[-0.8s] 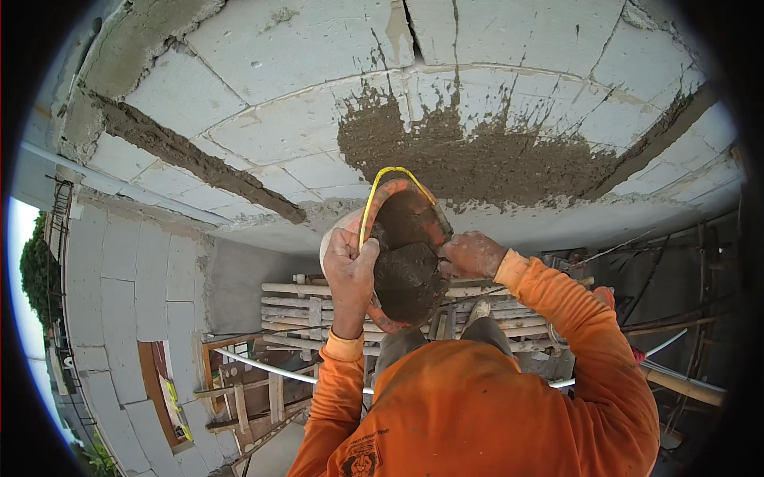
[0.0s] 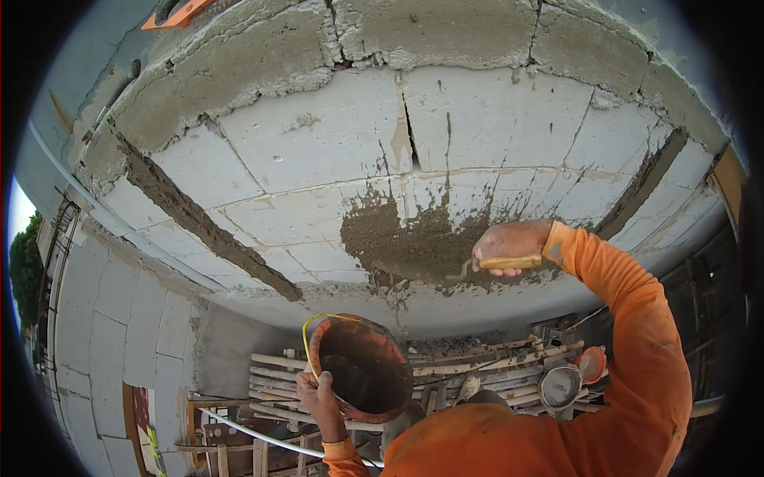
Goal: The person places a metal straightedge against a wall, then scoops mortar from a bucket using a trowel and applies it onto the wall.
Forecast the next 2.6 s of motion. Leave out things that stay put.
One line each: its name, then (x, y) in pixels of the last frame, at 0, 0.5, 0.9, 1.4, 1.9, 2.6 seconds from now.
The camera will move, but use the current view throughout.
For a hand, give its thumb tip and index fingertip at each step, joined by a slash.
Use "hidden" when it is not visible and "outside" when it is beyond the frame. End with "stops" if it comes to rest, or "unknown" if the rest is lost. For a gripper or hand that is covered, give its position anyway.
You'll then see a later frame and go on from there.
orange mortar bucket with yellow handle: (361, 367) (373, 366) (403, 346) (373, 345) (311, 348) (323, 335)
trowel with wooden handle: (460, 273) (453, 298) (449, 349) (387, 344) (383, 365) (346, 360)
left hand: (324, 375)/(318, 383) (340, 366)/(338, 377) (368, 351)/(365, 341) (327, 345)/(328, 327) (272, 348)/(277, 335) (291, 337)/(295, 322)
right hand: (476, 249)/(485, 267) (488, 309)/(489, 292) (478, 354)/(478, 351) (418, 350)/(417, 343) (402, 381)/(407, 367) (367, 378)/(373, 375)

